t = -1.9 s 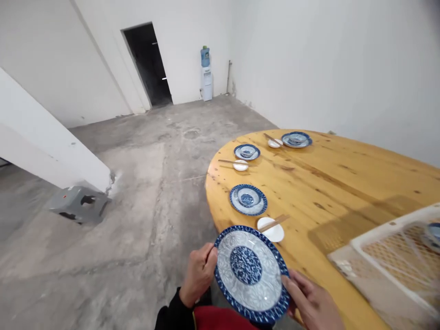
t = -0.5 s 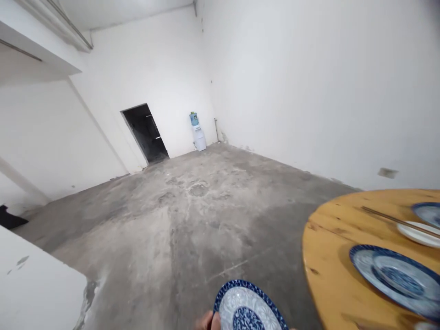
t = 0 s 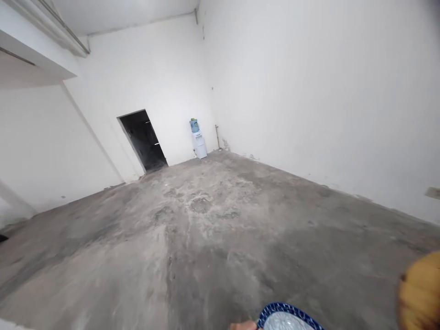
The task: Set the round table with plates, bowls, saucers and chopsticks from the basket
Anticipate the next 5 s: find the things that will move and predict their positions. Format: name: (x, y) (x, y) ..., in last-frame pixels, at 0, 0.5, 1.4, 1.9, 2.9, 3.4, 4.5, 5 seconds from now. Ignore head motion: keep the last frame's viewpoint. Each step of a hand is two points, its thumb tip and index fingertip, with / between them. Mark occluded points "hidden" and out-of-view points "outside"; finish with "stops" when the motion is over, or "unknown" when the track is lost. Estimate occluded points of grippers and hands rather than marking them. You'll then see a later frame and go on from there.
blue-and-white patterned plate: hidden (324, 242) (391, 185) outside outside hidden hidden hidden

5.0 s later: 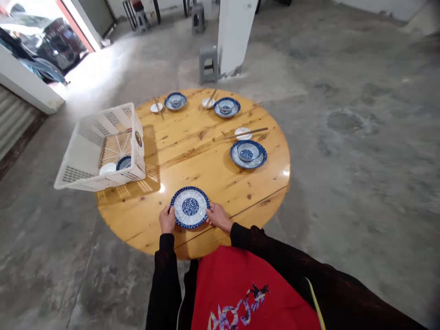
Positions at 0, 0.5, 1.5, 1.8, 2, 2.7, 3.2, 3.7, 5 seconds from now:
left hand: (173, 206)/(173, 212) (173, 205)/(176, 205) (166, 213)/(171, 216) (164, 224)/(168, 224) (171, 222)/(175, 225) (174, 217)/(177, 223) (175, 216)/(178, 222) (169, 217)/(172, 223) (343, 163)/(343, 167)
right hand: (206, 210)/(205, 211) (205, 209)/(205, 210) (205, 211)/(208, 215) (205, 213)/(209, 217) (204, 214)/(207, 216) (206, 216)/(206, 217) (206, 215)/(205, 217) (203, 216)/(209, 220) (371, 164)/(359, 170)

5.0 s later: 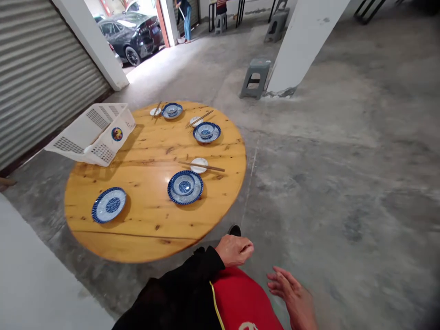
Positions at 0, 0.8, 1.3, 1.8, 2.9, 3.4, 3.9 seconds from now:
left hand: (249, 248)/(251, 252) (290, 147)/(293, 150) (266, 110)/(270, 113) (241, 90)/(244, 90) (187, 75)/(188, 76) (165, 81)/(166, 81) (143, 83)/(145, 84)

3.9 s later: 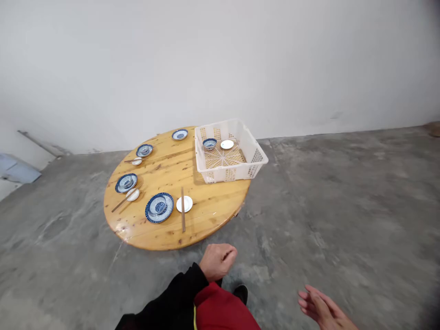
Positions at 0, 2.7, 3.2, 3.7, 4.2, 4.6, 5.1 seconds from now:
blue-and-white patterned bowl: (210, 144) (203, 131) (150, 251) (107, 266) (92, 236) (69, 223) (71, 203)
left hand: (233, 254)/(238, 263) (204, 139)/(205, 142) (153, 257)/(161, 259) (103, 274)/(117, 276) (86, 243)/(97, 247) (65, 227)/(75, 233) (70, 205)/(78, 209)
right hand: (309, 289)/(307, 290) (215, 133)/(219, 137) (165, 240)/(172, 241) (124, 254)/(131, 257) (107, 232)/(109, 237) (83, 222)/(86, 226) (84, 205)/(86, 209)

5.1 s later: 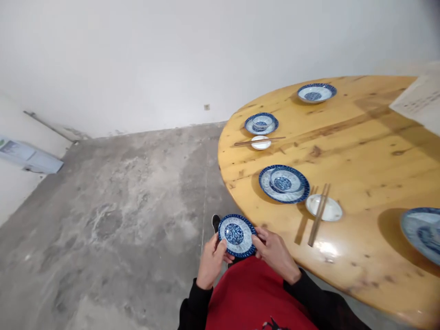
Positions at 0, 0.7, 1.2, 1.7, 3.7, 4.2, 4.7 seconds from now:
blue-and-white patterned bowl: (236, 236) (191, 157) (195, 121) (220, 101) (283, 76) (307, 62) (308, 66)
left hand: (228, 238)/(230, 240) (185, 153)/(187, 161) (189, 115)/(190, 124) (217, 94)/(215, 103) unknown
right hand: (251, 235)/(253, 240) (199, 157)/(199, 158) (199, 124)/(199, 128) (223, 104)/(223, 107) (274, 81)/(274, 79) (296, 66)/(297, 66) (302, 62)/(298, 68)

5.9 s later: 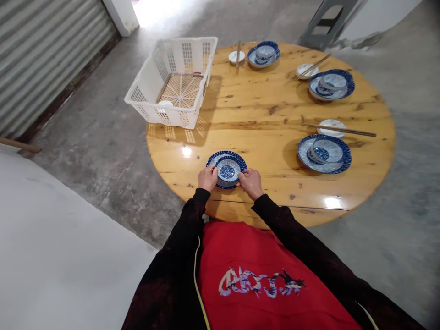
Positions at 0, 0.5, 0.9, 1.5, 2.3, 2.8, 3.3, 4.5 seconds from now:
left hand: (215, 168)/(218, 171) (214, 165)/(216, 170) (214, 166)/(216, 171) (201, 166)/(200, 163) outside outside outside outside/(424, 1)
right hand: (238, 175)/(237, 175) (236, 174)/(238, 174) (236, 173)/(238, 174) (276, 180)/(271, 182) outside outside outside outside/(420, 11)

